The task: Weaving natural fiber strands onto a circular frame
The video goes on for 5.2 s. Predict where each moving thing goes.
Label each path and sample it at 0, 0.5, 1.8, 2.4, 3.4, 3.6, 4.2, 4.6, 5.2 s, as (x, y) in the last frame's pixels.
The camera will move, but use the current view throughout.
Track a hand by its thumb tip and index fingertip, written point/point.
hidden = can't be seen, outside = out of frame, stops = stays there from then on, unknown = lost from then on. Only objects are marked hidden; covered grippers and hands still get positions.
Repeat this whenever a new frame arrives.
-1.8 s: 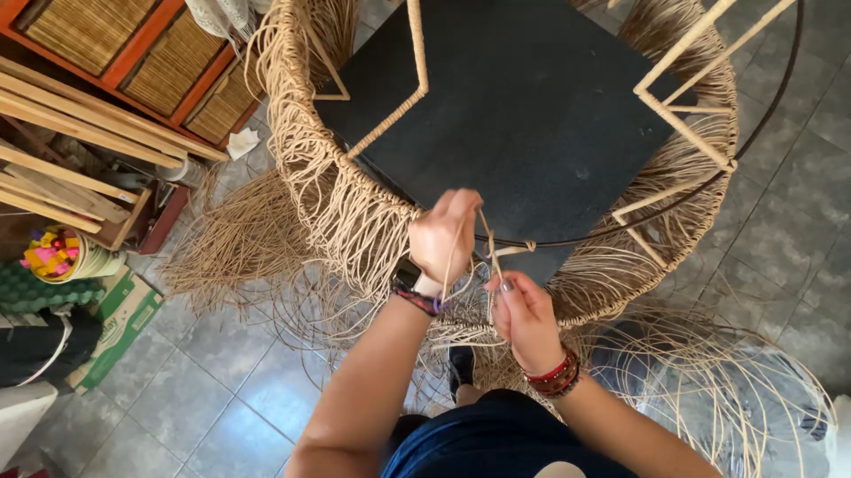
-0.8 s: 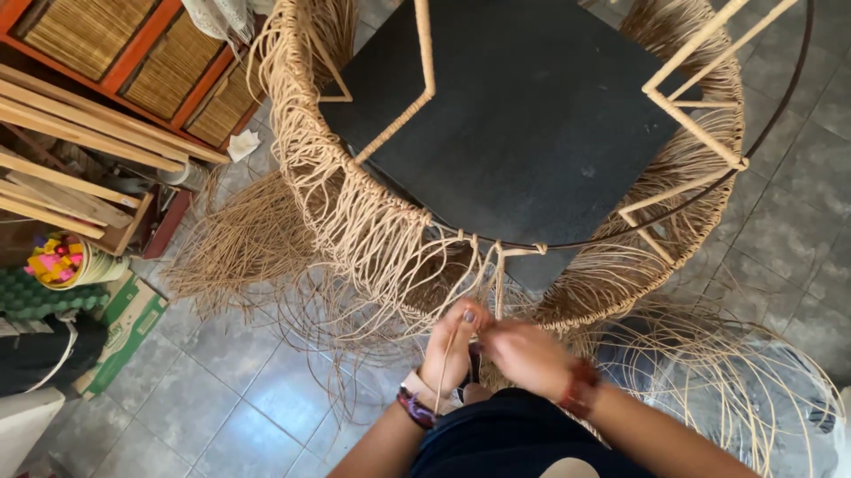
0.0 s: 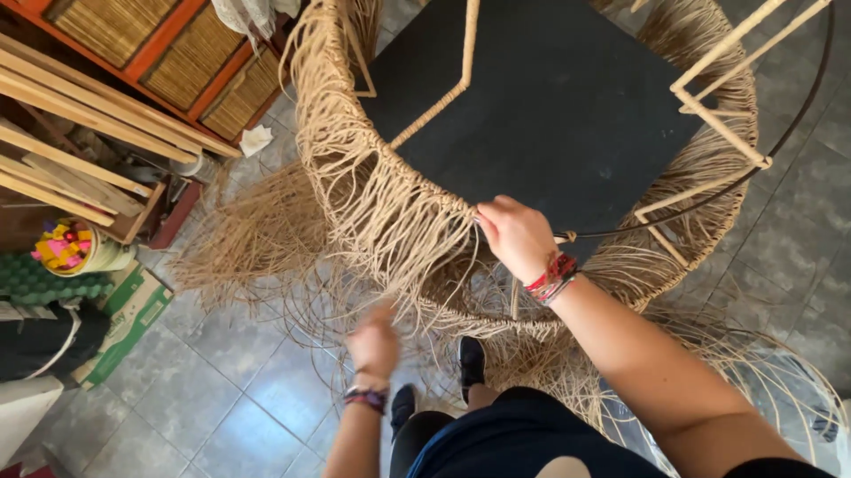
left hand: (385, 325)/(392, 312) (397, 341)/(397, 332) outside outside outside outside outside outside outside
right hand: (479, 218)/(476, 214) (508, 355)/(517, 322) (633, 451)/(626, 444) outside outside outside outside outside outside

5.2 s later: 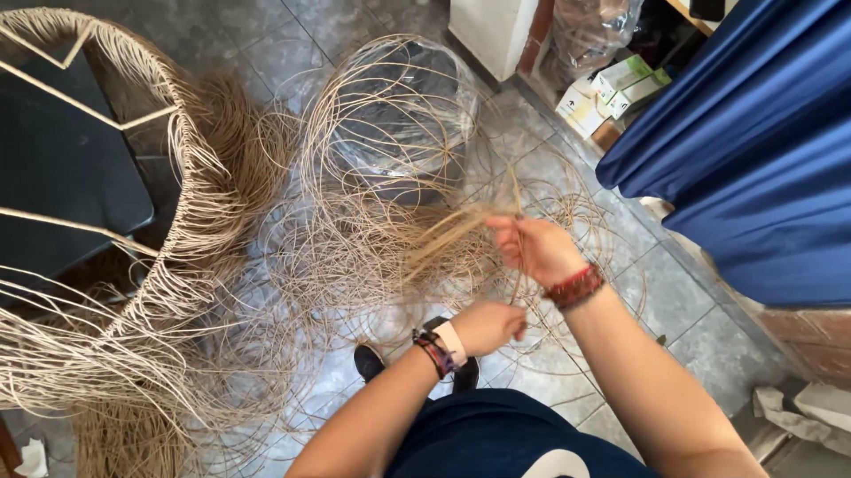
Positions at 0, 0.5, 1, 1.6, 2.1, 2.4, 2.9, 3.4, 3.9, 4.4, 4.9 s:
tan fiber strand: (512, 223) (469, 173) (470, 190) (514, 222) (512, 195) (546, 257) (504, 282) (496, 292) (540, 332) (525, 356) (318, 391)
left hand: (523, 323)/(520, 334) (455, 175)/(460, 173) (444, 167)/(456, 167) (521, 213)/(532, 213) (507, 202)/(523, 212) (523, 295)/(540, 306) (496, 246)/(517, 221) (433, 239)/(460, 236) (524, 345)/(521, 334) (537, 388)/(534, 321) (437, 384)/(402, 314)
right hand: (515, 222)/(487, 223) (569, 312)/(562, 342) (574, 301)/(558, 322) (555, 278)/(534, 284) (541, 311)/(523, 304) (555, 210)/(529, 210) (515, 310)/(501, 310) (549, 321)/(537, 325) (559, 333)/(549, 333) (524, 365)/(519, 355) (426, 360)/(441, 353)

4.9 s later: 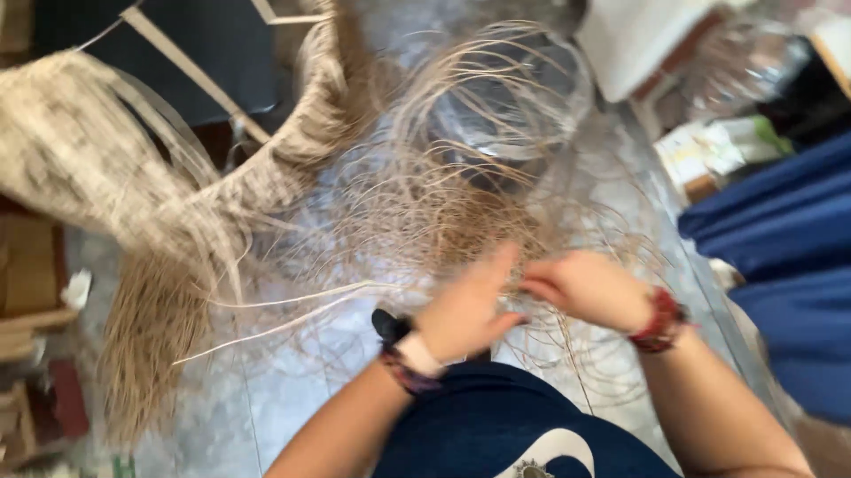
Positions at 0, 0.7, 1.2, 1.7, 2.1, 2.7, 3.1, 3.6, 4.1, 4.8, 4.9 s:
tan fiber strand: (412, 287) (264, 223) (196, 209) (170, 151) (164, 118) (158, 107) (64, 28) (145, 81) (146, 46) (161, 77) (163, 78)
left hand: (523, 319)/(512, 245) (224, 261)/(227, 271) (158, 258)/(171, 259) (165, 169)/(163, 168) (148, 131)/(155, 126) (123, 114)/(130, 102) (155, 88)/(125, 56) (179, 81)/(183, 81) (146, 44)/(142, 41) (189, 88)/(197, 97) (174, 80)/(181, 86)
right hand: (523, 292)/(535, 293) (341, 179)/(353, 182) (266, 160)/(287, 161) (213, 103)/(218, 117) (203, 83)/(207, 96) (210, 71)/(207, 81) (102, 9)/(93, 5) (156, 66)/(153, 70) (168, 45)/(157, 40) (157, 75)/(164, 73) (165, 74)/(173, 74)

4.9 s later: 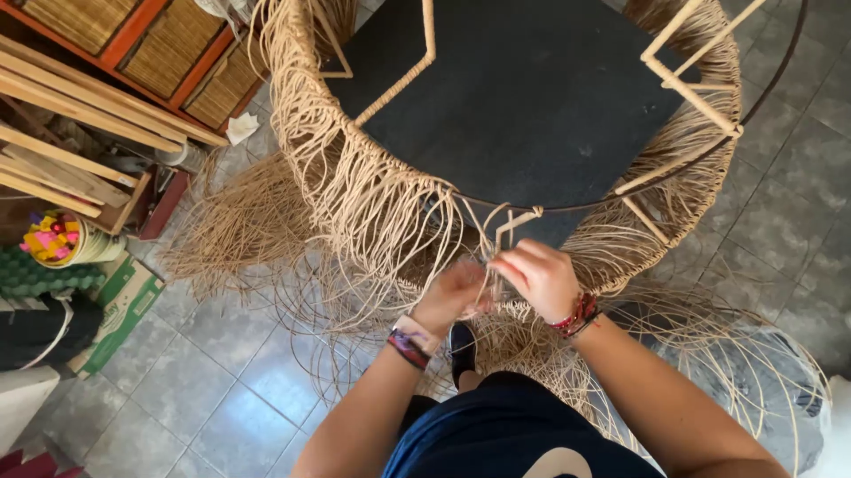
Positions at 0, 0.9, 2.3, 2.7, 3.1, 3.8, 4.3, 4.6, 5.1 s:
tan fiber strand: (487, 259) (483, 271) (465, 276) (471, 259) (468, 240) (464, 251) (456, 254) (469, 238) (466, 196)
left hand: (495, 278)/(493, 280) (510, 321)/(511, 325) (482, 350)/(475, 360) (501, 315)/(500, 304) (485, 329)/(483, 337) (459, 273)/(480, 273) (442, 337)/(429, 330) (461, 245)/(472, 243) (452, 128)/(455, 133)
right hand: (493, 262)/(499, 263) (487, 257)/(485, 262) (484, 256)/(478, 257) (479, 258)/(474, 260) (476, 254)/(470, 257) (478, 253)/(472, 257) (463, 252)/(457, 262) (467, 259)/(462, 269) (486, 261)/(469, 259)

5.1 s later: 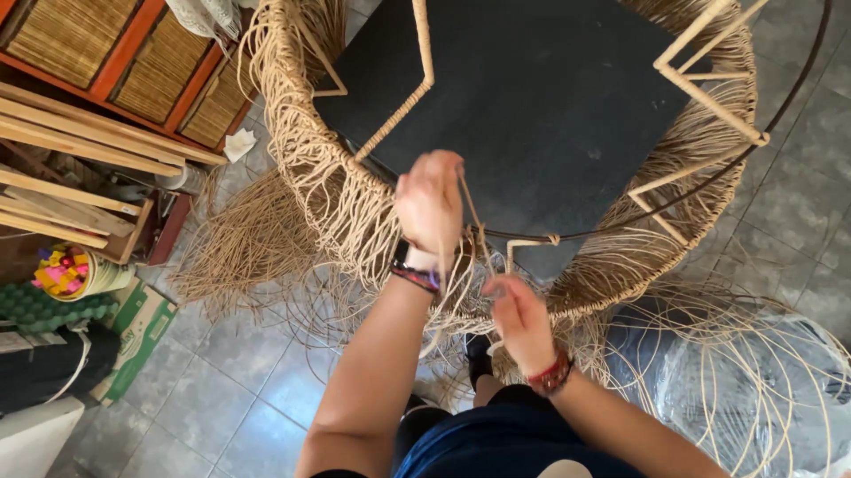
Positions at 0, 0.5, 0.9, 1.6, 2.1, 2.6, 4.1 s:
tan fiber strand: (476, 228) (483, 230) (486, 272) (433, 278) hidden hidden hidden
left hand: (457, 161)/(460, 164) (461, 154)/(460, 159) (470, 297)/(493, 317) (410, 348)/(418, 334) (401, 365)/(404, 348) outside outside
right hand: (501, 292)/(483, 290) (505, 300)/(491, 307) (491, 340)/(484, 340) (460, 226)/(456, 226) (495, 298)/(506, 263) outside outside

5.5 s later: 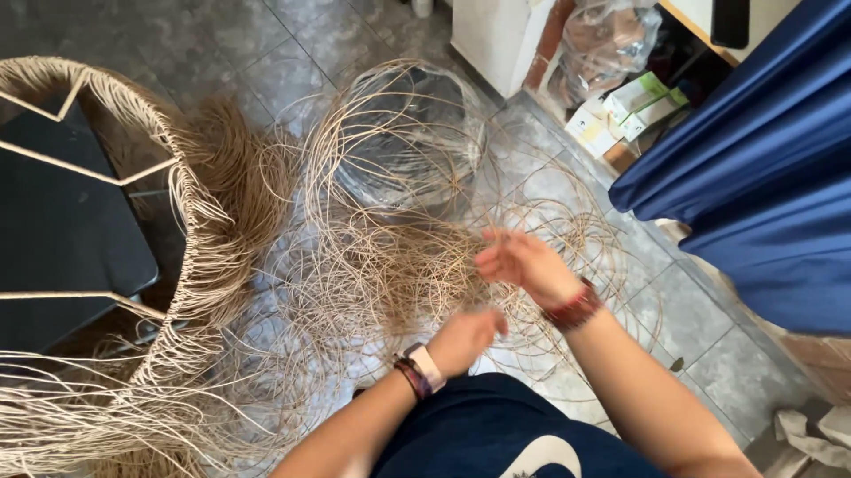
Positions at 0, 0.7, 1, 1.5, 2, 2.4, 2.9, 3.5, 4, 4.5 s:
tan fiber strand: (489, 272) (480, 275) (489, 307) (476, 317) (478, 299) (453, 268) (415, 240) (381, 250) (442, 285) (459, 290)
left hand: (496, 328)/(496, 337) (461, 320)/(476, 307) (485, 339)/(481, 353) (484, 363)/(474, 373) (474, 343)/(474, 350) (433, 244)/(450, 246) (407, 220)/(426, 219) (366, 233)/(393, 240) (444, 284)/(465, 276) (462, 306)/(484, 288)
right hand: (503, 240)/(481, 234) (500, 255)/(480, 285) (515, 238)/(466, 253) (482, 255)/(443, 267) (484, 255)/(450, 261) (481, 295)/(467, 295) (473, 327)/(476, 345) (458, 315)/(465, 341) (441, 309)/(446, 341) (452, 321)/(465, 345)

